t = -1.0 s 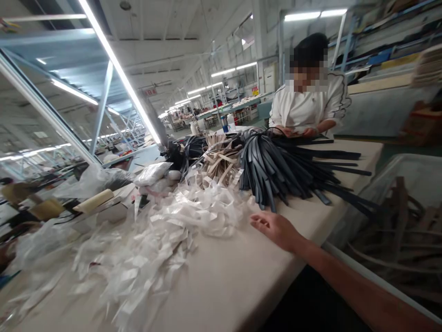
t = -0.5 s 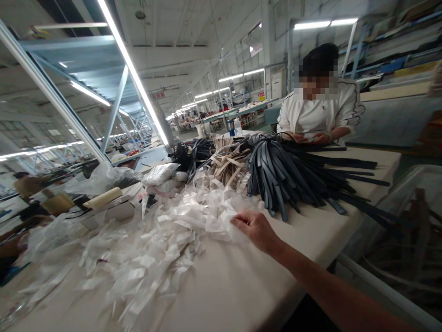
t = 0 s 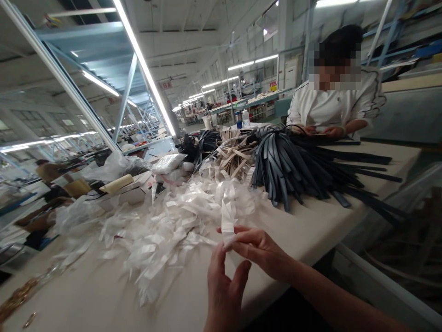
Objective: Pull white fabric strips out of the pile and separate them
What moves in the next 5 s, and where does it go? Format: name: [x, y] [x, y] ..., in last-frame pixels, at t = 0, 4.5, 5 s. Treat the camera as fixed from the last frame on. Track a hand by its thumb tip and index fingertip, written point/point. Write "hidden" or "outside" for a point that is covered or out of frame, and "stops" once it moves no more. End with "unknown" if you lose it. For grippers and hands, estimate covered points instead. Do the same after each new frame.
beige strap: hidden [182, 179] [174, 233]
right hand: [232, 242]/[224, 249] [168, 138]/[164, 137] unknown

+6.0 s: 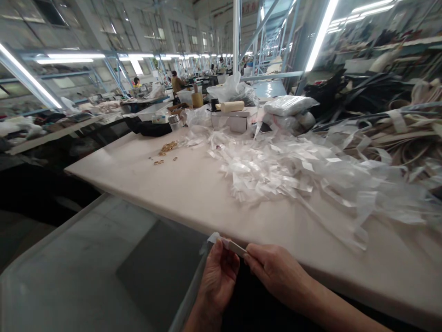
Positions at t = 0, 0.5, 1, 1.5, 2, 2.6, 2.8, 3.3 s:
translucent white sleeve strip: [214, 239] [207, 242] [211, 244] [198, 256] [187, 256] [189, 268] [192, 261] [202, 261]
beige strap: [238, 249] [234, 250] [228, 254] [228, 267] [221, 264] [234, 275] [241, 275] [237, 273]
left hand: [221, 239]/[221, 240] [215, 241]/[216, 243] [220, 248]/[220, 249] [219, 265]/[222, 263] [225, 267]/[228, 268] [226, 270]/[227, 273] [234, 271]/[235, 276] [235, 274]/[236, 276]
right hand: [246, 254]/[255, 270] [239, 253]/[248, 268] [232, 256]/[240, 271] [239, 269]/[228, 258] [239, 269]/[228, 255] [248, 274]/[235, 258] [253, 273]/[240, 258] [253, 273]/[238, 258]

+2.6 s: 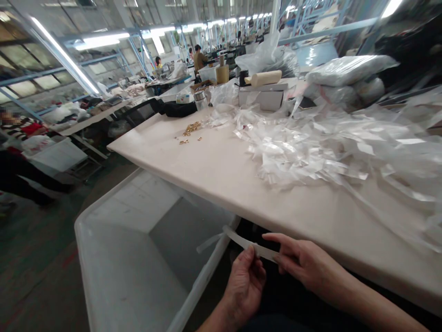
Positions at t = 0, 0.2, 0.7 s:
translucent white sleeve strip: [215, 238] [219, 233] [228, 234]
left hand: [252, 246]/[252, 249] [261, 248]/[261, 252] [260, 251]/[261, 253]

